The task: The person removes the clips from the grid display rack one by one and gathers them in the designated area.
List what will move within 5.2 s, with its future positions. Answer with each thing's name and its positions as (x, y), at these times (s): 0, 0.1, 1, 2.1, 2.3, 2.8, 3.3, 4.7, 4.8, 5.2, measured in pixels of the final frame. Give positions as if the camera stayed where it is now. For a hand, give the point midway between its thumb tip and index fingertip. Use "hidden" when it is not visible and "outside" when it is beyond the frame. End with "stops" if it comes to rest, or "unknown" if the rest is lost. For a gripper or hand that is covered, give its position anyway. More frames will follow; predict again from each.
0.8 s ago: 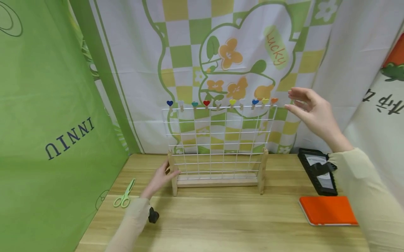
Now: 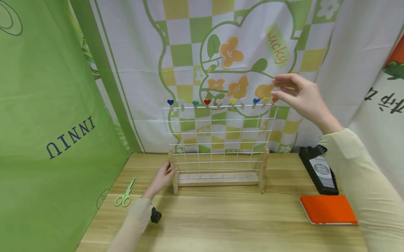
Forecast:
dark blue heart clip: (171, 104) (171, 104) (171, 104) (171, 104) (171, 104) (171, 104) (171, 105) (174, 101) (177, 100) (185, 115)
right hand: (275, 87) (273, 87) (244, 88) (190, 97) (183, 99) (172, 104) (173, 104) (176, 99) (179, 98) (187, 113)

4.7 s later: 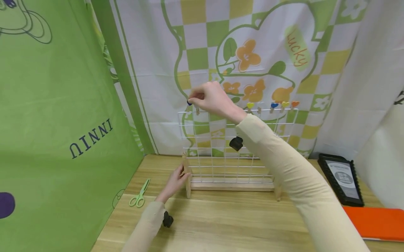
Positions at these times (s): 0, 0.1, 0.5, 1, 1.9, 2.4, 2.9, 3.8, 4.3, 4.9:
dark blue heart clip: (189, 104) (193, 103) (201, 119) (206, 157) (205, 200) (204, 208) stops
right hand: (192, 102) (195, 101) (203, 117) (208, 155) (207, 197) (206, 204) (206, 205) (205, 153) (206, 102) (199, 106)

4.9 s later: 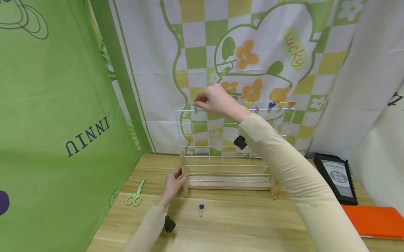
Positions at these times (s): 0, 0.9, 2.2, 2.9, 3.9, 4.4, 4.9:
white heart clip: (196, 108) (195, 103) (211, 193) (209, 209) stops
right hand: (198, 105) (197, 101) (213, 189) (212, 203) (215, 186) (217, 119) (212, 104)

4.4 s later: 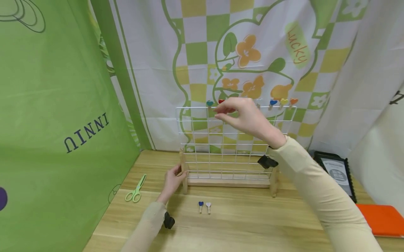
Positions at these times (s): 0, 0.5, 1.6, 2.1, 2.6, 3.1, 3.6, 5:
teal heart clip: (210, 104) (209, 105) (211, 104) (213, 105) (217, 137) (219, 187) (218, 206) (217, 207)
right hand: (218, 116) (213, 101) (213, 101) (215, 103) (220, 135) (220, 184) (219, 199) (223, 157)

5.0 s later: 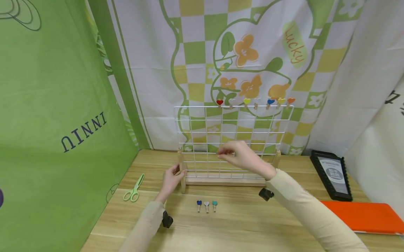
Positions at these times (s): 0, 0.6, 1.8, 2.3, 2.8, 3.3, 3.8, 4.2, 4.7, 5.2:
red heart clip: (220, 104) (220, 104) (220, 102) (223, 107) (223, 145) (223, 183) (224, 204) (222, 206) stops
right hand: (221, 156) (225, 102) (221, 100) (225, 105) (225, 142) (224, 180) (225, 198) (223, 200) (223, 200) (223, 196)

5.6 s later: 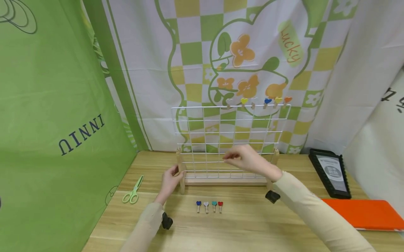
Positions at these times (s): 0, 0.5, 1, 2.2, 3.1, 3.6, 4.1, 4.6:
white heart clip: (229, 104) (229, 104) (229, 104) (232, 127) (230, 198) (227, 207) stops
right hand: (227, 160) (234, 105) (231, 101) (235, 124) (231, 194) (228, 201) (228, 201) (233, 178)

